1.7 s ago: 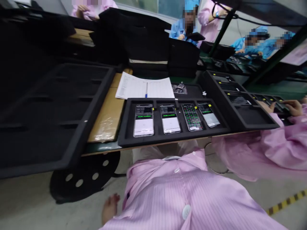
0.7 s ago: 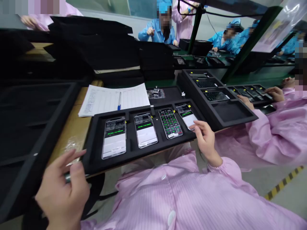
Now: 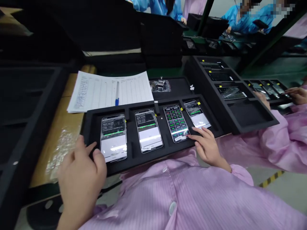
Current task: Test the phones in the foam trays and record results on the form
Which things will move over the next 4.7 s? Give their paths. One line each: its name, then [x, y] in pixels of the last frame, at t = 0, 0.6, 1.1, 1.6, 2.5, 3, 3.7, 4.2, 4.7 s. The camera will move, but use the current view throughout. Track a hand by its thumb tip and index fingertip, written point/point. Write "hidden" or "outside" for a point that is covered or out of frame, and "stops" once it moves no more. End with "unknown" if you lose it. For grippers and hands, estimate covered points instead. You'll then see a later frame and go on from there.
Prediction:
smartphone with yellow sticker: [114, 137] [112, 137] [92, 142] [112, 137] [112, 140] stops
smartphone with yellow sticker: [149, 130] [149, 130] [149, 130] [149, 130] [137, 122] [141, 122] [149, 129] stops
smartphone with yellow sticker: [197, 114] [197, 114] [197, 114] [197, 114] [197, 114] [197, 114] [197, 114] [200, 111] [209, 104]
small metal test plug: hidden hidden hidden [176, 126] hidden hidden [222, 123] [223, 142] [218, 131]
left hand: [101, 149]/[82, 133] [114, 140]/[114, 130] [117, 150]/[85, 145] [121, 138]/[114, 124] [153, 130]/[135, 121] [161, 129]/[141, 116] [193, 130]/[190, 109] [207, 115]/[196, 104] [224, 114]/[211, 103]
right hand: [198, 144]/[189, 139] [176, 142]/[170, 142] [127, 167]/[142, 167] [174, 127]/[172, 136] [159, 146]/[165, 151] [165, 143]/[168, 153] [227, 124]/[221, 134] [226, 140]/[229, 148] [218, 129]/[215, 137]

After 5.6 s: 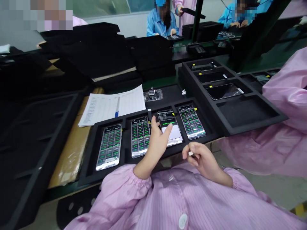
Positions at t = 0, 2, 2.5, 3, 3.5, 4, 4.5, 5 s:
right hand: [189, 148]/[197, 156] [187, 125]/[187, 119] [191, 119]/[196, 113] [195, 118]/[198, 112] [181, 119]/[194, 110] [157, 128]/[171, 110] [158, 128]/[171, 109] [157, 127]/[170, 108]

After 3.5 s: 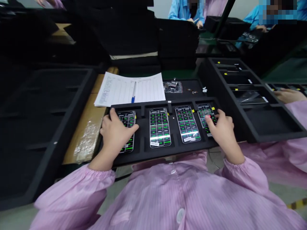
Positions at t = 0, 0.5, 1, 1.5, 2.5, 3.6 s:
left hand: [137, 125]/[112, 108] [136, 124]/[111, 108] [170, 120]/[153, 101] [171, 119]/[153, 101] [118, 132]/[119, 120] [120, 142]/[128, 131]
right hand: [204, 117]/[215, 110] [175, 121]/[191, 106] [176, 121]/[192, 104] [175, 121]/[192, 103] [190, 124]/[184, 118] [173, 136]/[166, 131]

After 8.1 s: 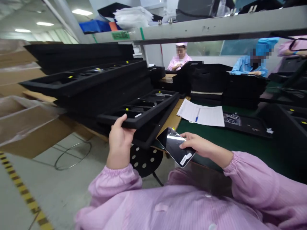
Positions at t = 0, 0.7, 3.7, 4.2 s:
smartphone with yellow sticker: [131, 113] hidden [141, 132] [141, 132]
smartphone with yellow sticker: [146, 103] hidden [153, 115] [153, 115]
smartphone with yellow sticker: [176, 147] [142, 133] hidden hidden
black four-slot foam tray: [144, 108] [140, 102] [153, 113] [153, 113]
left hand: [128, 116]/[123, 115] [119, 102]/[118, 101] [187, 123]/[190, 122] [192, 102]/[188, 101]
right hand: [180, 147]/[177, 140] [152, 133]/[151, 132] [202, 103]/[202, 102] [203, 117]/[201, 116]

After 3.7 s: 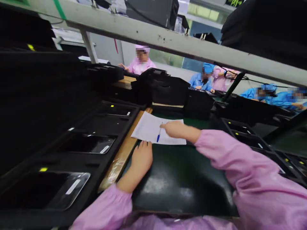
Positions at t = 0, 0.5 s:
left hand: [146, 150]/[150, 146] [151, 121]/[147, 120]
right hand: [163, 122]/[164, 120] [165, 139]/[164, 137]

